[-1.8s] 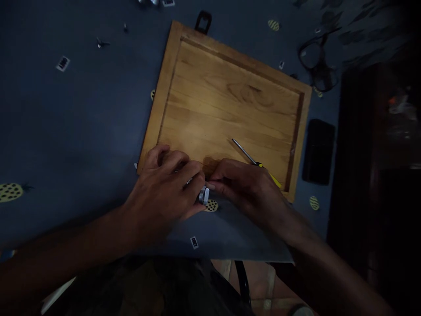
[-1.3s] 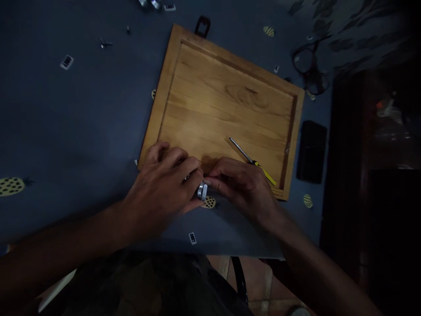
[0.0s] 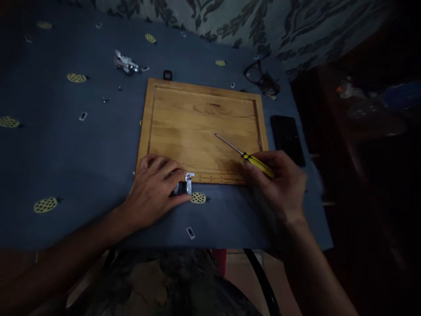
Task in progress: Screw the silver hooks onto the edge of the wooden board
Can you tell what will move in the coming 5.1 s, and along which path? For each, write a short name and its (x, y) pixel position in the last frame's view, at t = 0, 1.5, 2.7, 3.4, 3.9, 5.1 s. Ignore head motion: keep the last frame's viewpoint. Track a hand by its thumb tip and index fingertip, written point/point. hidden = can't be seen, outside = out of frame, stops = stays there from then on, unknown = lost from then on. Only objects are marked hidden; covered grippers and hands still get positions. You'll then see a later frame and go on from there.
yellow and black screwdriver: (251, 159) (242, 166) (218, 165) (221, 171) (221, 178) (245, 172)
right hand: (241, 162)/(248, 160) (243, 161)/(232, 164) (194, 174)/(212, 164) (203, 182)/(200, 159) (200, 195)/(200, 170) (219, 179)/(225, 166)

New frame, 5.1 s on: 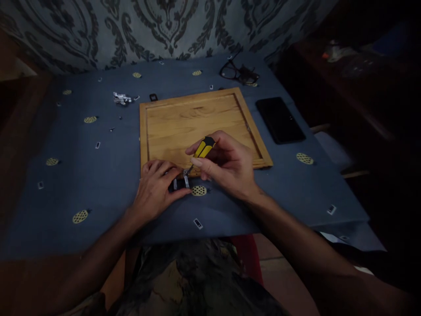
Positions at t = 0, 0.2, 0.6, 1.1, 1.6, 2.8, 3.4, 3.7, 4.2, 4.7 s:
yellow and black screwdriver: (201, 151) (198, 153) (192, 155) (191, 156) (198, 155) (205, 155) (194, 156) (200, 158) (208, 148) (203, 152)
right hand: (187, 160)/(200, 154) (182, 167)/(194, 152) (180, 166)/(191, 157) (178, 169)/(194, 159) (185, 164)/(205, 160) (193, 162)/(206, 166) (186, 167)/(196, 168) (186, 172)/(204, 162) (192, 154)/(213, 155) (188, 160)/(207, 159)

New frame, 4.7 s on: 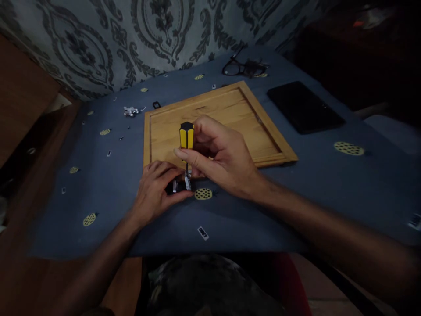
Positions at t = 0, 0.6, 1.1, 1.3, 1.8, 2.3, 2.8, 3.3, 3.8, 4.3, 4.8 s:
yellow and black screwdriver: (187, 143) (174, 144) (178, 145) (184, 151) (193, 141) (185, 147) (182, 153) (182, 154) (182, 156) (192, 136) (187, 144)
right hand: (170, 152)/(194, 151) (168, 154)/(195, 161) (170, 156)/(191, 163) (166, 159)/(196, 158) (173, 149)/(199, 151) (172, 156)/(193, 156) (173, 165)/(195, 161) (172, 165)/(194, 167) (173, 165)/(197, 164) (177, 148)/(190, 150) (176, 157)/(191, 157)

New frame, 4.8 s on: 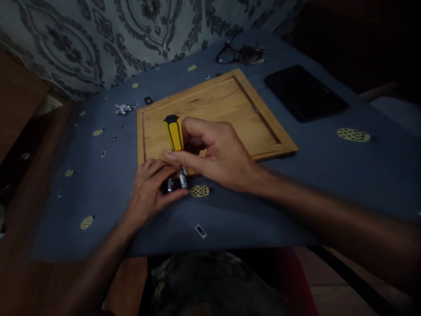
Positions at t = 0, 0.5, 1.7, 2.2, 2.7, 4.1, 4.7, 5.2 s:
yellow and black screwdriver: (176, 140) (171, 143) (177, 144) (189, 127) (190, 131) (187, 141) (175, 143) (182, 150)
right hand: (165, 155)/(181, 153) (166, 156)/(190, 159) (159, 156)/(191, 156) (168, 143)/(185, 143) (170, 145)/(185, 146) (170, 155)/(182, 163) (163, 154)/(167, 151) (167, 164)/(173, 173)

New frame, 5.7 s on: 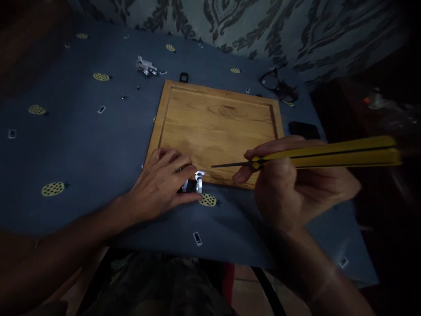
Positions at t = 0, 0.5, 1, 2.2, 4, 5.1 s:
yellow and black screwdriver: (309, 156) (252, 162) (268, 164) (259, 181) (311, 154) (256, 162)
right hand: (260, 155)/(247, 174) (223, 162)/(222, 168) (235, 164)/(230, 181) (226, 176)/(221, 174) (264, 148)/(256, 157) (223, 169)/(224, 180)

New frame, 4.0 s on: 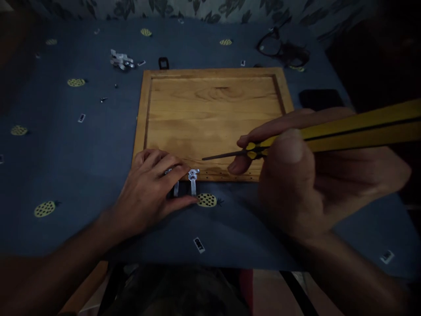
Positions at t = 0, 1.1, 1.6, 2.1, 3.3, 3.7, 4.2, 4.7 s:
yellow and black screwdriver: (322, 136) (245, 155) (230, 159) (226, 160) (335, 169) (279, 176) (273, 179) (240, 160)
right hand: (254, 135)/(242, 149) (206, 168)/(207, 183) (200, 182)/(199, 193) (188, 171)/(199, 181) (200, 190)/(205, 180) (230, 171)/(231, 187) (223, 175)/(221, 191) (197, 174)/(204, 172)

